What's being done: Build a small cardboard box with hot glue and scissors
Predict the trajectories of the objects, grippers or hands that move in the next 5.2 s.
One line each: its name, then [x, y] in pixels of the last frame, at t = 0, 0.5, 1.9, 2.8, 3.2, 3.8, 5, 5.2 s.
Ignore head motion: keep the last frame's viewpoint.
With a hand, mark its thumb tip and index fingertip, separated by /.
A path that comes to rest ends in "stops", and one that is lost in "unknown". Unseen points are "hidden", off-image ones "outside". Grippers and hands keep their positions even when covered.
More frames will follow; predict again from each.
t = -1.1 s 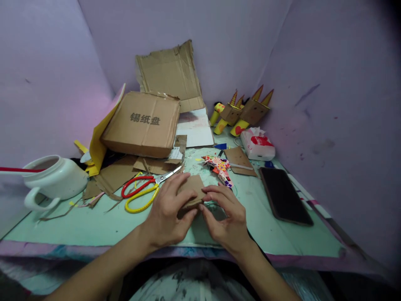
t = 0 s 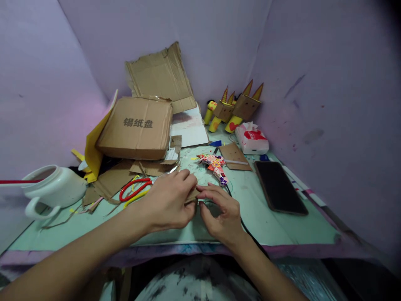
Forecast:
small cardboard box: [192, 196] [198, 191] [171, 168] [171, 167] [172, 168] [172, 167] [186, 184] [188, 186]
colorful patterned hot glue gun: [214, 164] [214, 164] [206, 200] [205, 201] [203, 202] [208, 201] [211, 170] [214, 176]
left hand: [191, 201]/[193, 195] [193, 201]/[194, 196] [163, 166]/[148, 155] [171, 174]/[152, 156] [172, 175]/[153, 157] [171, 175]/[152, 157] [179, 191]/[168, 167] [181, 195]/[171, 169]
right hand: [203, 203]/[196, 199] [223, 175]/[225, 169] [203, 214]/[199, 204] [199, 214]/[198, 203] [196, 215]/[194, 206] [200, 214]/[201, 206] [212, 175]/[217, 178] [212, 177]/[214, 169]

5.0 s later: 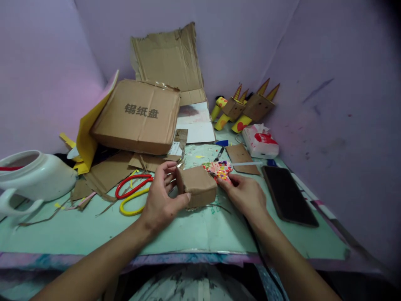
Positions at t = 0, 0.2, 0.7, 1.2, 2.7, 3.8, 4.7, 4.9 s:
small cardboard box: [197, 186] [198, 188] [192, 203] [193, 206] [201, 207] [196, 203] [190, 201] [191, 201]
left hand: [189, 193]/[176, 165] [190, 198]/[180, 168] [181, 218]/[177, 191] [181, 225]/[182, 200] [195, 213]/[197, 180] [187, 214]/[190, 180] [190, 207]/[185, 179] [189, 206]/[185, 179]
right hand: [222, 177]/[226, 180] [226, 181]/[227, 171] [206, 218]/[196, 209] [205, 225]/[195, 216] [213, 222]/[215, 212] [202, 214]/[210, 200] [198, 216]/[200, 206] [212, 207]/[215, 192]

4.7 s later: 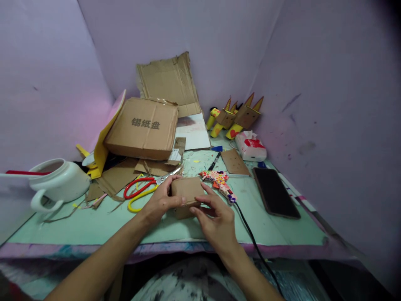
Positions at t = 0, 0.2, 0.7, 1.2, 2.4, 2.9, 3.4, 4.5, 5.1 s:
small cardboard box: [187, 196] [188, 197] [188, 197] [188, 197] [188, 197] [196, 196] [202, 201] [186, 205] [187, 203]
left hand: [187, 201]/[183, 180] [186, 200]/[184, 180] [187, 200]/[184, 179] [188, 200]/[184, 179] [188, 200]/[184, 180] [191, 219]/[185, 176] [200, 226]/[186, 179] [168, 226]/[182, 204] [170, 217]/[188, 211]
right hand: [194, 209]/[195, 200] [204, 200]/[208, 189] [196, 198]/[198, 194] [196, 198]/[200, 194] [196, 198]/[199, 193] [210, 201]/[210, 197] [210, 211]/[209, 178] [199, 221]/[186, 185] [195, 220]/[181, 192]

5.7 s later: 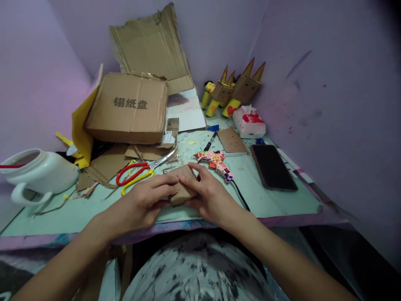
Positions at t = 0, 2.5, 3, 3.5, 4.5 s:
small cardboard box: [182, 185] [187, 189] [186, 190] [189, 195] [191, 186]
right hand: [191, 199]/[176, 177] [192, 198]/[197, 168] [189, 202]/[195, 170] [192, 204]/[204, 170] [193, 200]/[204, 169]

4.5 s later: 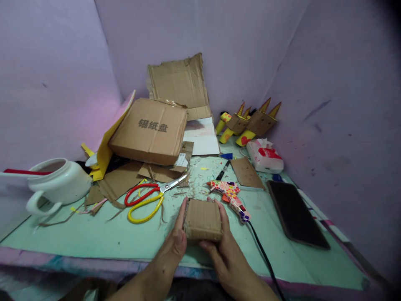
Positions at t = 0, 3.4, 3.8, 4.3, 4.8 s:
colorful patterned hot glue gun: [227, 192] [243, 240] [247, 236] [243, 220] [244, 220]
left hand: [184, 229]/[184, 200] [183, 230]/[210, 200] [183, 231]/[213, 202] [184, 226]/[207, 197] [184, 224]/[206, 196]
right hand: [204, 238]/[218, 202] [249, 266]/[244, 244] [256, 259]/[246, 242] [249, 244]/[241, 235] [250, 242]/[242, 231]

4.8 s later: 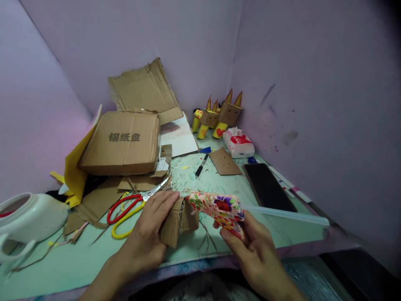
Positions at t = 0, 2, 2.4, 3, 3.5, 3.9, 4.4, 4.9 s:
small cardboard box: [179, 219] [163, 210] [163, 211] [171, 212] [177, 206] [180, 201] stops
colorful patterned hot glue gun: [217, 208] hidden [198, 237] [204, 182] [208, 185] stops
left hand: [166, 227]/[179, 195] [163, 221]/[140, 205] [163, 221]/[138, 210] [156, 222]/[170, 189] [171, 218]/[182, 190] [174, 218]/[185, 191] [170, 209]/[185, 189] [172, 209]/[188, 189]

